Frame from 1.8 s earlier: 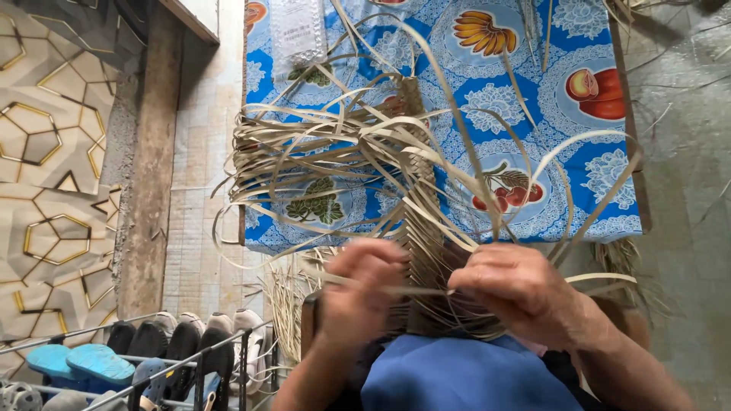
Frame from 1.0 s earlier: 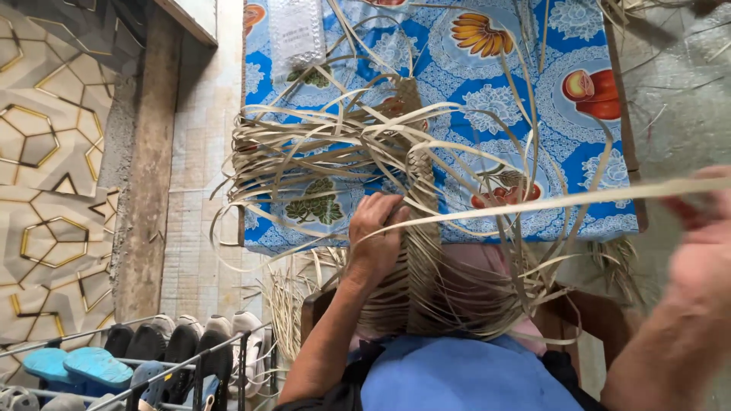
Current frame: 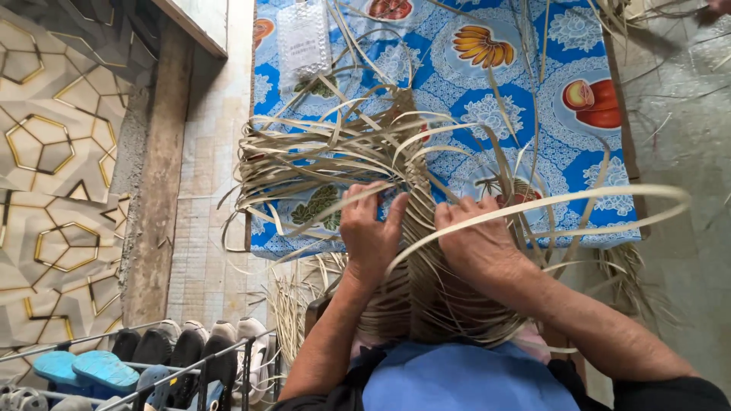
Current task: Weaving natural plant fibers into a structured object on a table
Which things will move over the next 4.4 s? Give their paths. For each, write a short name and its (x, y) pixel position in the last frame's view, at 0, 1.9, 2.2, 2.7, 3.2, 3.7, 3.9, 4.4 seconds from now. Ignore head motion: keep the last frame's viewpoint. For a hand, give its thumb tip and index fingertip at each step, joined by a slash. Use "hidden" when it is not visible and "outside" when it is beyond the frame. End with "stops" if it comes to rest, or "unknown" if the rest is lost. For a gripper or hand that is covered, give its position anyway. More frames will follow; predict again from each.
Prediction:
partly woven palm leaf piece: (418, 217) (414, 222) (416, 222) (412, 220) (421, 222) (412, 221) (420, 215) (461, 215)
left hand: (407, 196)/(387, 188) (534, 271)/(522, 260) (277, 110)/(289, 103) (400, 215)/(378, 217) (401, 216)/(402, 219) (409, 199)/(399, 225) (402, 198)/(402, 216) (388, 274)/(382, 269)
right hand: (448, 223)/(444, 212) (657, 197)/(643, 183) (695, 195)/(687, 130) (442, 194)/(442, 158) (658, 167)/(645, 133) (407, 209)/(417, 207) (414, 198)/(428, 200) (469, 189)/(478, 189)

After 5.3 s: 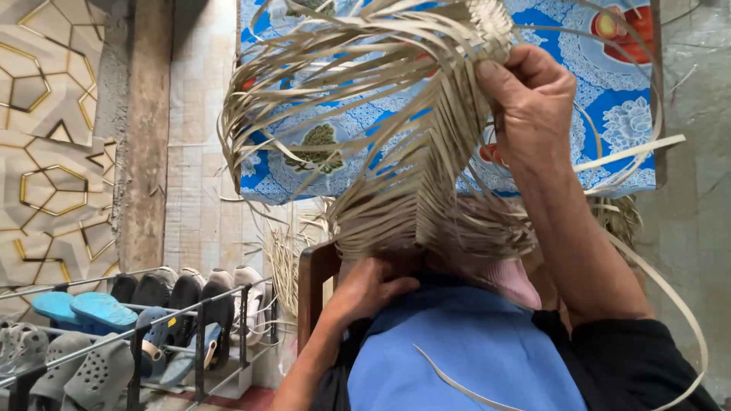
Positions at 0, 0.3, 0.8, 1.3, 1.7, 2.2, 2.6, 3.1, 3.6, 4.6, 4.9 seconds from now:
partly woven palm leaf piece: (451, 126) (547, 152) (560, 187) (588, 181) (481, 169) (471, 198) (466, 193) (459, 156) (456, 167) (466, 160) (460, 155)
left hand: (414, 281)/(409, 274) (318, 252)/(351, 257) (297, 248)/(358, 204) (219, 157)/(249, 147) (220, 45)/(192, 39) (402, 194)/(420, 220) outside/(298, 10) (402, 130)/(393, 123) (450, 176)/(448, 175) (469, 163)/(457, 165) (454, 160)/(444, 169)
right hand: (481, 69)/(494, 61) (607, 130)/(610, 121) (705, 238)/(694, 244) outside (483, 173)/(481, 147) (475, 217)/(460, 199) (478, 227)/(497, 229) (463, 148)/(479, 152) (476, 139)/(475, 140) (458, 123)/(480, 129) (473, 120)/(497, 113)

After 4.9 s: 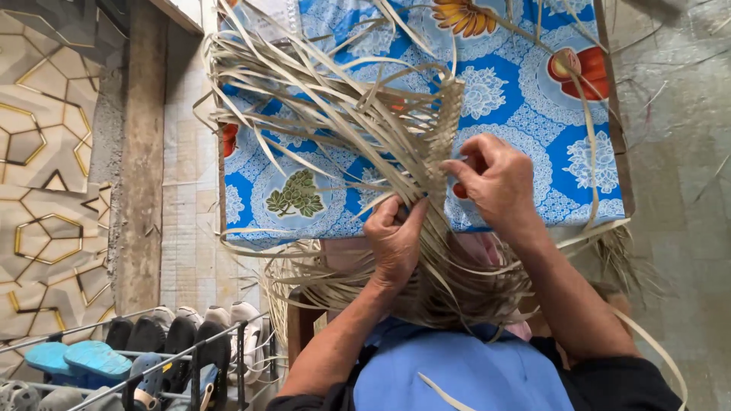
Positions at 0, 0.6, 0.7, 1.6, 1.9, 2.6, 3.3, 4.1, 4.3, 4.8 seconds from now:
partly woven palm leaf piece: (428, 196) (421, 195) (422, 194) (417, 186) (419, 187) (410, 201) (407, 197) (418, 203) stops
left hand: (425, 199)/(416, 209) (400, 176)/(394, 190) (408, 185)/(389, 192) (180, 233)/(204, 233) (346, 230)/(355, 221) (394, 216)/(383, 223) (395, 224)/(393, 222) (406, 233)/(402, 227) (404, 231)/(400, 226) (404, 227)/(405, 222)
right hand: (437, 164)/(460, 155) (430, 197)/(429, 188) (431, 195)/(429, 188) (432, 183)/(424, 164) (450, 161)/(450, 139) (405, 201)/(416, 192) (406, 175)/(414, 179) (422, 226)/(435, 213) (405, 220)/(421, 205) (402, 213)/(414, 200)

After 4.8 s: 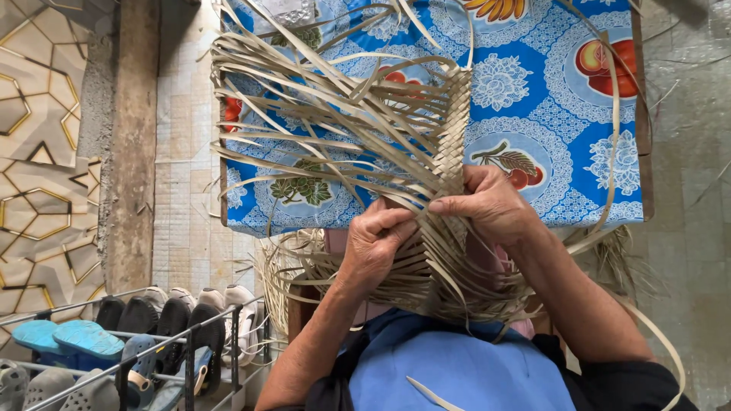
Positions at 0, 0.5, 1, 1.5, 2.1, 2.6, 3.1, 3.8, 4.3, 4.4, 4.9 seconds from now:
partly woven palm leaf piece: (440, 196) (437, 199) (435, 201) (428, 202) (428, 199) (427, 204) (427, 206) (426, 205) (413, 207) stops
left hand: (418, 223)/(419, 218) (414, 221)/(418, 232) (415, 225)/(419, 230) (415, 227)/(413, 234) (412, 206)/(416, 206) (414, 210)/(420, 210) (418, 215)/(421, 212) (416, 213)/(411, 206) (409, 198)/(407, 205) (409, 201)/(407, 207) (407, 201)/(410, 199)
right hand: (418, 209)/(431, 195) (412, 216)/(433, 199) (418, 193)/(431, 192) (390, 223)/(391, 217) (456, 256)/(474, 257) (433, 232)/(436, 233) (433, 227)/(442, 225) (434, 222)/(429, 231) (412, 215)/(395, 223) (410, 202)/(388, 196) (397, 192)/(392, 197)

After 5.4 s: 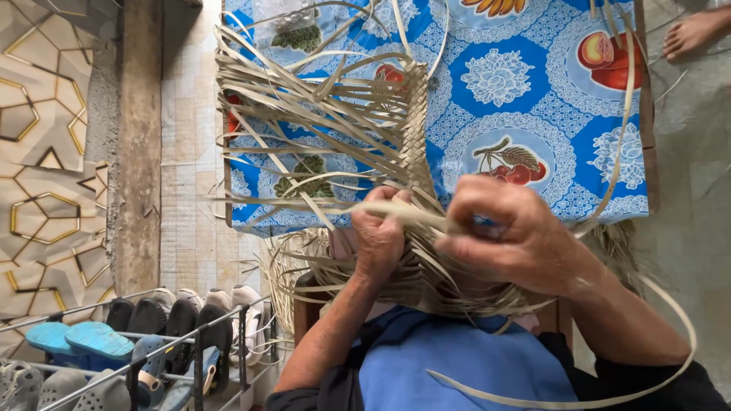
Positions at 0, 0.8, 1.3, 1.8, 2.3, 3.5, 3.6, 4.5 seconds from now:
left hand: (406, 193)/(407, 203) (406, 204)/(402, 208) (406, 200)/(406, 205) (387, 195)/(393, 199) (390, 195)/(389, 214) (415, 201)/(412, 202) (413, 204)/(412, 202) (400, 192)/(398, 198)
right hand: (436, 244)/(464, 241) (434, 224)/(435, 227) (406, 195)/(398, 206) (395, 176)/(396, 186) (401, 192)/(399, 197) (413, 191)/(425, 208) (406, 188)/(419, 205) (412, 161)/(414, 161)

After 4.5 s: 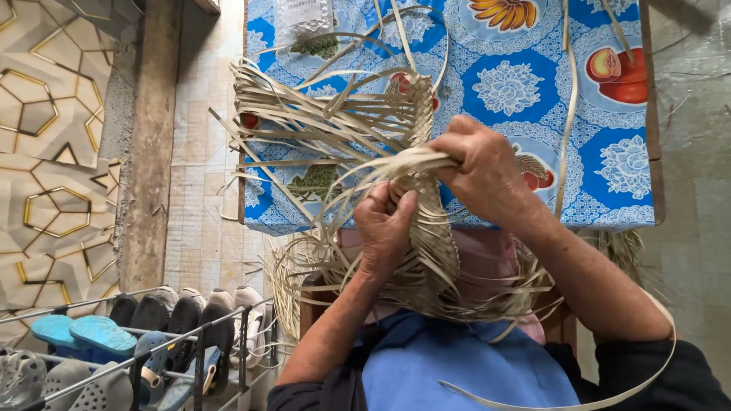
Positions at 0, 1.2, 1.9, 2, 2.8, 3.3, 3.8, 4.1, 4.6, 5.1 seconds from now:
partly woven palm leaf piece: (425, 205) (427, 202) (438, 207) (441, 210) (423, 205) (439, 210) (439, 213) (433, 211) (430, 211) (423, 209)
left hand: (412, 192)/(410, 198) (417, 191)/(421, 203) (439, 186)/(443, 197) (438, 204)/(439, 201) (418, 187)/(413, 190) (438, 203)/(435, 205) (434, 205)/(432, 212) (354, 161)/(368, 172) (189, 125)/(190, 139) (419, 218)/(405, 219)
right hand: (426, 161)/(427, 161) (418, 186)/(421, 179) (547, 284)/(524, 305) (459, 244)/(460, 234) (463, 243)/(476, 253) (525, 242)/(513, 226) (443, 205)/(450, 185) (440, 224)/(450, 220) (443, 231)/(450, 227) (437, 216)/(428, 200)

